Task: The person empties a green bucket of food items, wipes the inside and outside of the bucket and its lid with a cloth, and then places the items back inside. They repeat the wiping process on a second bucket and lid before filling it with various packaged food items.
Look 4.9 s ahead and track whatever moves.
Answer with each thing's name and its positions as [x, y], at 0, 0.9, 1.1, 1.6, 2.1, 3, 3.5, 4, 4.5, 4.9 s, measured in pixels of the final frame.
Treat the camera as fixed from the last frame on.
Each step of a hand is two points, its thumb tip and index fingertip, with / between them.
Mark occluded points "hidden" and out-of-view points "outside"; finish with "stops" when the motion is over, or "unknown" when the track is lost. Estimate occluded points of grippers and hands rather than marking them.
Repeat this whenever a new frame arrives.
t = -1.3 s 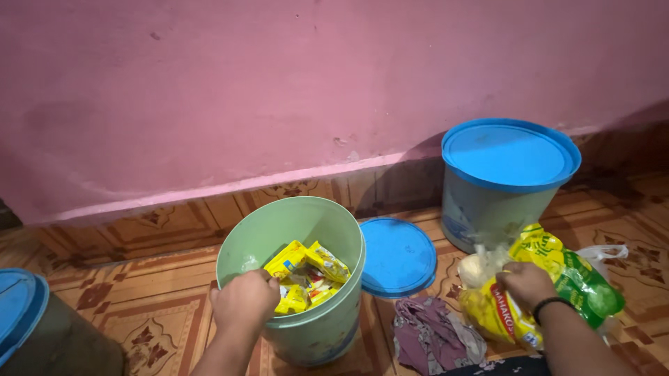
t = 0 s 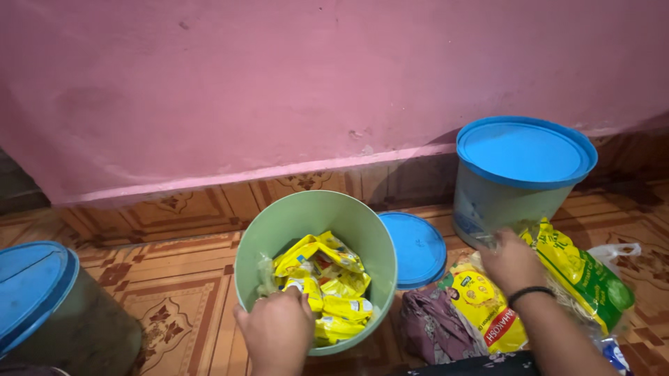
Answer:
green bucket: [316, 272] [323, 288] [334, 291] [339, 289] [325, 272] [323, 271] [321, 269] [333, 273] [336, 285] [329, 286]
small clear bag of pale food: [485, 249] [477, 263] stops
bunch of yellow Maggi packets: [303, 257] [305, 277] [307, 274] [313, 276] [332, 251] [517, 260] [512, 285] [497, 307] stops
left hand: [303, 298]/[295, 299] [299, 324]/[296, 324] [307, 326]/[304, 321] [314, 320]/[309, 318] [308, 303]/[305, 299] [306, 303]/[303, 298] [305, 302]/[302, 299] [319, 301]/[311, 301] [321, 325]/[305, 318] [317, 319]/[302, 319]
right hand: [481, 244]/[495, 236] [321, 304]/[322, 249] [316, 307]/[324, 253] [318, 304]/[325, 247] [337, 251]/[341, 239] [516, 253]/[514, 262] [516, 273]/[526, 286] [426, 238]/[428, 228] [354, 282]/[358, 269] [351, 278]/[352, 266]

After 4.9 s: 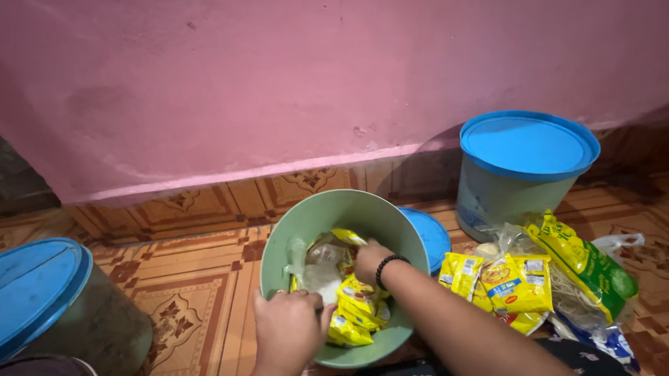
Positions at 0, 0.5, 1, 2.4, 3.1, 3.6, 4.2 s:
green bucket: [344, 277] [323, 269] [325, 259] [335, 266] [339, 269] [338, 270] [342, 254]
strip of yellow Maggi packets: [353, 256] [349, 189] [505, 95] [547, 251] stops
yellow Maggi noodle packet: [348, 330] [348, 330] [348, 330] [348, 330] [350, 317] [361, 241] [472, 214]
left hand: [333, 308]/[317, 309] [312, 295]/[299, 306] [318, 288]/[306, 300] [324, 296]/[315, 305] [329, 300]/[320, 305] [329, 302]/[322, 308] [336, 285]/[325, 293]
right hand: [362, 272]/[362, 261] [354, 198]/[353, 182] [539, 94]/[532, 79] [385, 242]/[381, 233] [343, 311]/[346, 302] [397, 225]/[386, 224] [500, 197]/[496, 201]

